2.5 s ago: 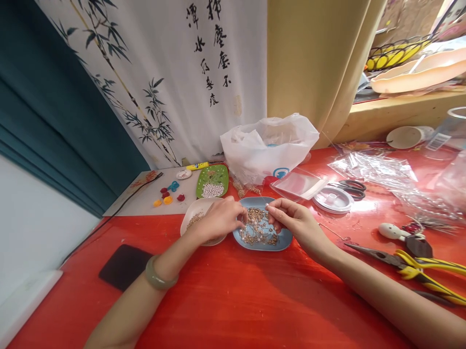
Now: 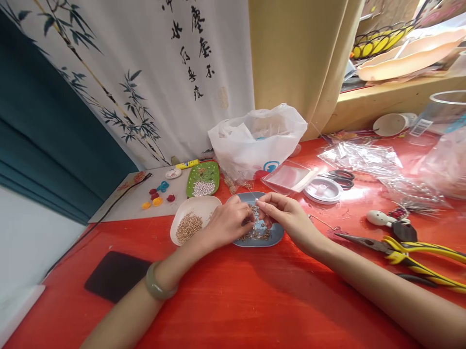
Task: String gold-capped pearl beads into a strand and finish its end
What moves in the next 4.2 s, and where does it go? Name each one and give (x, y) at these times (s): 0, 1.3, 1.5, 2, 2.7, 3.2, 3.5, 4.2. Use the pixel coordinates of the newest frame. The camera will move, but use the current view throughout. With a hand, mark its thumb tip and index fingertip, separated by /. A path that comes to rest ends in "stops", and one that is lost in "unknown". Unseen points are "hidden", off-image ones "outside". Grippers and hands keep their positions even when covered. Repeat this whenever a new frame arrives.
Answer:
pearl bead strand on thin wire: (264, 219) (262, 223) (262, 222) (261, 223) (262, 223) (262, 223) (261, 221) (270, 203)
left hand: (253, 222)/(251, 223) (245, 197)/(244, 196) (245, 197)/(244, 195) (245, 198)/(245, 195) (246, 198)/(245, 195) (247, 200)/(247, 194) (248, 198)/(250, 189) (243, 212)/(251, 212)
right hand: (257, 202)/(260, 210) (255, 208)/(259, 216) (255, 208)/(260, 216) (257, 209)/(262, 217) (257, 208)/(262, 216) (256, 208)/(261, 217) (255, 206)/(260, 216) (267, 195)/(266, 200)

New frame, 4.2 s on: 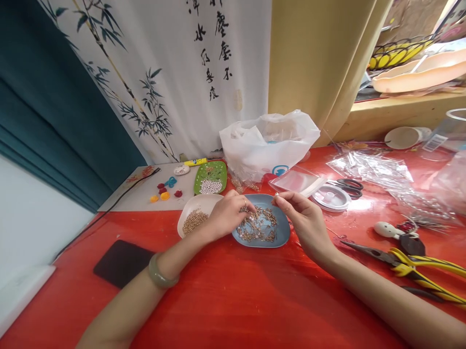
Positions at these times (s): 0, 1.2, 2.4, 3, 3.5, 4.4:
pearl bead strand on thin wire: (280, 206) (278, 209) (267, 224) stops
left hand: (250, 213)/(258, 214) (248, 216)/(255, 217) (251, 197)/(250, 193) (253, 199)/(252, 194) (255, 200)/(254, 196) (255, 200)/(253, 192)
right hand: (277, 198)/(275, 202) (275, 199)/(273, 204) (263, 211)/(264, 219) stops

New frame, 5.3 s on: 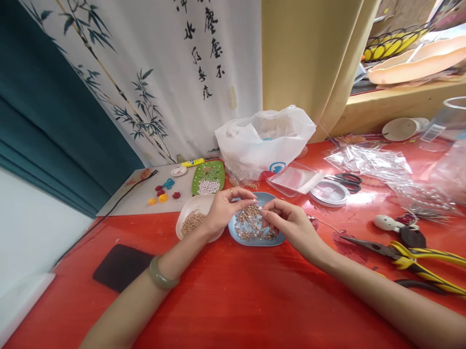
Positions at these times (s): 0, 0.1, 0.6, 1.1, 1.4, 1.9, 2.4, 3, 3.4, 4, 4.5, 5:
pearl bead strand on thin wire: (265, 221) (265, 221) (265, 210) (275, 208) (279, 196) (299, 195) (283, 197) (260, 185) (265, 182) (271, 181) (271, 182) (273, 184)
left hand: (255, 201)/(255, 197) (255, 202)/(255, 192) (256, 201)/(256, 201) (261, 192)/(261, 194) (263, 172)/(262, 174) (296, 181)/(299, 182) (289, 171)/(282, 175) (252, 157)/(245, 159) (255, 159)/(246, 161) (256, 161)/(250, 166) (259, 162)/(253, 167) (263, 166)/(255, 170)
right hand: (262, 211)/(263, 218) (262, 210)/(264, 218) (266, 204)/(261, 207) (278, 208)/(276, 215) (283, 206)/(278, 211) (303, 178)/(295, 181) (301, 170)/(285, 176) (272, 198)/(264, 204) (278, 199)/(276, 207) (287, 194)/(287, 207) stops

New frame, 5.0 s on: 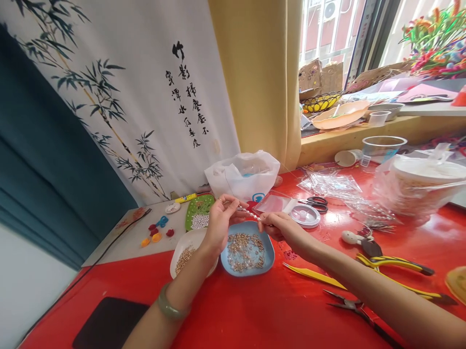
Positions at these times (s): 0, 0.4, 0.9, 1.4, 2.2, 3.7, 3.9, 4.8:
pearl bead strand on thin wire: (250, 214) (252, 216) (252, 218) (253, 218) (256, 218) (262, 221) (261, 229) (268, 237)
left hand: (240, 200)/(236, 203) (244, 202)/(240, 206) (246, 203)/(243, 207) (248, 204)/(244, 208) (253, 208)/(249, 212) (253, 209)/(252, 214) (256, 211)/(255, 215) (265, 230)/(267, 224)
right hand: (263, 220)/(263, 232) (263, 223)/(261, 232) (262, 223)/(259, 233) (261, 223)/(258, 232) (260, 221)/(259, 232) (262, 216)/(264, 230) (263, 207)/(256, 210) (263, 205)/(267, 214)

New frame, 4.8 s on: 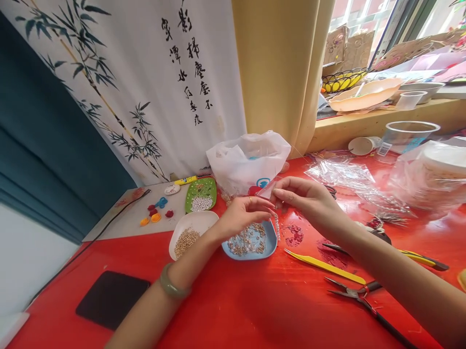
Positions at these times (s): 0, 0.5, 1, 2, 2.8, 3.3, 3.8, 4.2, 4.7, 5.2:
left hand: (271, 217)/(274, 210) (254, 238)/(260, 241) (254, 231)/(261, 232) (252, 225)/(260, 224) (241, 227)/(244, 229) (242, 226)/(246, 230) (244, 228)/(247, 232) (243, 228)/(245, 231) (252, 229)/(258, 234) (253, 230)/(255, 234)
right hand: (274, 190)/(276, 199) (274, 194)/(275, 197) (274, 195)/(276, 202) (272, 197)/(274, 204) (269, 199)/(273, 205) (269, 201)/(273, 207) (269, 204)/(272, 212) stops

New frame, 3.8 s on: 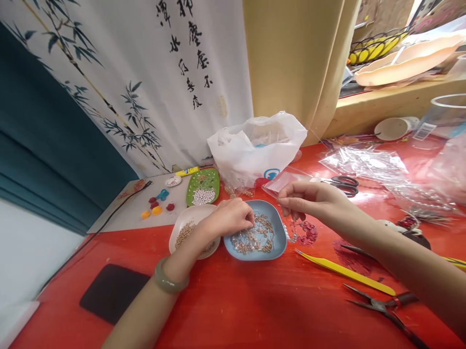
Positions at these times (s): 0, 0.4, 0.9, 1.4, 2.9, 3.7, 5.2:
pearl bead strand on thin wire: (293, 233) (292, 234) (293, 234) (294, 233) (280, 213) (277, 211) (292, 230)
left hand: (249, 224)/(252, 228) (249, 224)/(250, 227) (259, 226)/(265, 231) (260, 227)/(262, 231) (262, 189)/(262, 185) (265, 193)/(263, 189) (286, 206)/(284, 206)
right hand: (280, 201)/(284, 210) (279, 202)/(283, 210) (279, 203)/(282, 210) (281, 201)/(282, 209) (276, 202)/(278, 209) (278, 205)/(282, 213) (296, 177)/(284, 182)

